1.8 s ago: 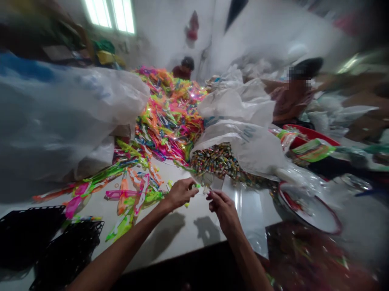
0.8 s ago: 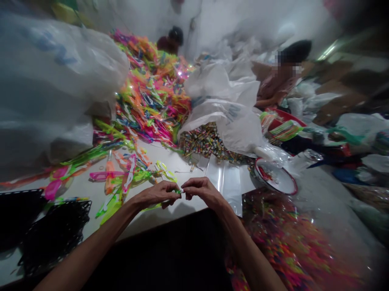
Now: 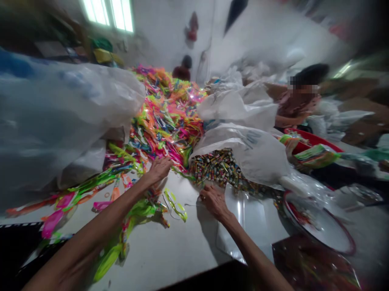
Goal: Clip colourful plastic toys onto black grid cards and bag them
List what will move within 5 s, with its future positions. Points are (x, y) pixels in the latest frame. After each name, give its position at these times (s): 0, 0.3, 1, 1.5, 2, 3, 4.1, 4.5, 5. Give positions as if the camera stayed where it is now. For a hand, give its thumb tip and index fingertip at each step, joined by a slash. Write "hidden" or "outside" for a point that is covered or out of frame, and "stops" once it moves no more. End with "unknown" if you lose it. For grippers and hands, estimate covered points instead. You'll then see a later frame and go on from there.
orange plastic toy: hidden hidden (176, 238) (164, 254) (166, 253) (179, 205) (151, 189) stops
pink plastic toy: hidden hidden hidden hidden hidden hidden (172, 162) (180, 203) (156, 284)
small blue toy tip: hidden hidden hidden hidden hidden hidden hidden (204, 188) (190, 234)
small metallic toy tip: hidden hidden (200, 213) (193, 227) (191, 234) (184, 203) hidden hidden hidden
right hand: (207, 198)/(203, 202) (204, 199)/(201, 200) (204, 210)/(201, 211) (197, 226)/(193, 225) (196, 237)/(192, 231) (185, 203)/(185, 205) (205, 192)/(200, 189) (201, 191)/(201, 193) (193, 231)/(190, 233)

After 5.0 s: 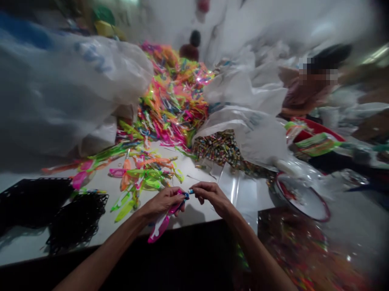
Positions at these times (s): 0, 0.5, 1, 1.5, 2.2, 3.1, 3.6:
pink plastic toy: (164, 220) (162, 222) (163, 226) (163, 224) (157, 187) (154, 231) (150, 232)
small blue toy tip: (191, 192) (193, 196) (189, 201) (188, 199) hidden hidden hidden
small dark toy tip: hidden hidden hidden hidden (197, 163) (180, 194) (180, 197)
left hand: (188, 195)/(185, 202) (189, 201)/(184, 208) (187, 200)/(180, 213) (188, 198)/(180, 208) (165, 160)/(166, 168) (181, 205)/(179, 210) (179, 210)/(180, 214)
right hand: (194, 188)/(191, 192) (195, 192)/(194, 198) (192, 197)/(192, 205) (190, 195)/(189, 201) (201, 167)/(197, 164) (183, 190)/(186, 186) (184, 195)/(186, 188)

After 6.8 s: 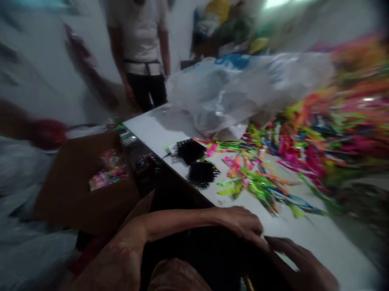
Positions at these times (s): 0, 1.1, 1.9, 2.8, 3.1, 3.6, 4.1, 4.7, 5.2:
black grid card: (203, 173) (203, 173) (210, 168) (265, 192) (258, 192) (258, 189) (257, 181) stops
pink plastic toy: hidden (316, 269) (258, 161) (326, 177) (318, 175) (308, 163) (276, 148) (251, 156) (247, 154)
left hand: (265, 252)/(252, 242) (266, 250)/(256, 242) (211, 182)/(212, 167) (242, 189)/(253, 189) (237, 194)/(242, 188) (236, 204)/(241, 198) (235, 204)/(239, 199) (231, 204)/(239, 198) (236, 202)/(241, 196)
right hand: (269, 250)/(266, 240) (270, 260)/(265, 262) (254, 178)/(248, 175) (286, 204)/(285, 207) (272, 197)/(272, 198) (263, 190)/(260, 187) (247, 176)/(246, 176) (243, 183)/(240, 184) (261, 173)/(261, 174)

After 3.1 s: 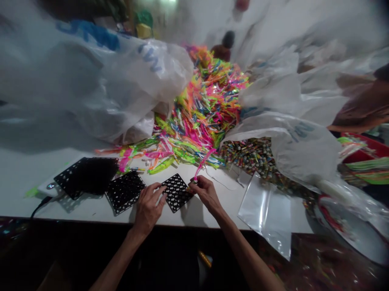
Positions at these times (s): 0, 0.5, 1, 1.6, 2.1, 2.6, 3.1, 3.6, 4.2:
black grid card: (176, 192) (177, 189) (171, 184) stops
pink plastic toy: (204, 163) (194, 157) (171, 147) (156, 161) (151, 160) stops
pink plastic toy: hidden hidden hidden (167, 144) (169, 145) (179, 158) (156, 175) (157, 170) (157, 170)
green plastic toy: hidden hidden hidden hidden hidden hidden (183, 154) (181, 164) (173, 168)
left hand: (166, 197)/(169, 187) (169, 206)/(172, 197) (168, 207)/(171, 198) (166, 208)/(170, 198) (168, 204)/(171, 196) (167, 205)/(169, 196) (163, 205)/(169, 196) (167, 202)/(170, 193) (163, 202)/(168, 195)
right hand: (191, 183)/(191, 182) (183, 182)/(181, 179) (168, 175)/(168, 174) (169, 181)/(167, 183) (180, 163)/(179, 163) (170, 178)/(169, 179) (168, 184)/(165, 183) (196, 180)/(194, 178) (169, 184)/(167, 187)

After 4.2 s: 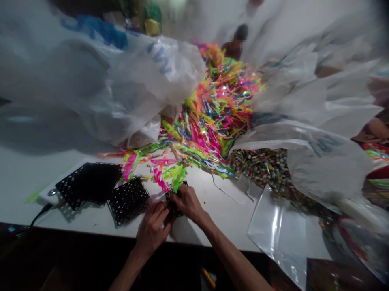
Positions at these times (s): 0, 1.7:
green plastic toy: (178, 179) (166, 192)
right hand: (173, 196)/(172, 199) (180, 199)/(181, 203)

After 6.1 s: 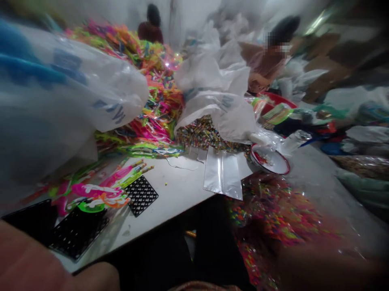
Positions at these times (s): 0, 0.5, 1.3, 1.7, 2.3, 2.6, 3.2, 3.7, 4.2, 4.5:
yellow-green plastic toy: hidden hidden (114, 179) (121, 177) (115, 184) (100, 207) (86, 216) stops
green plastic toy: hidden hidden hidden hidden hidden (111, 168) (124, 178) (122, 194) (112, 215) (112, 215)
pink plastic toy: hidden hidden hidden hidden hidden hidden hidden (101, 173) (105, 170) (117, 175)

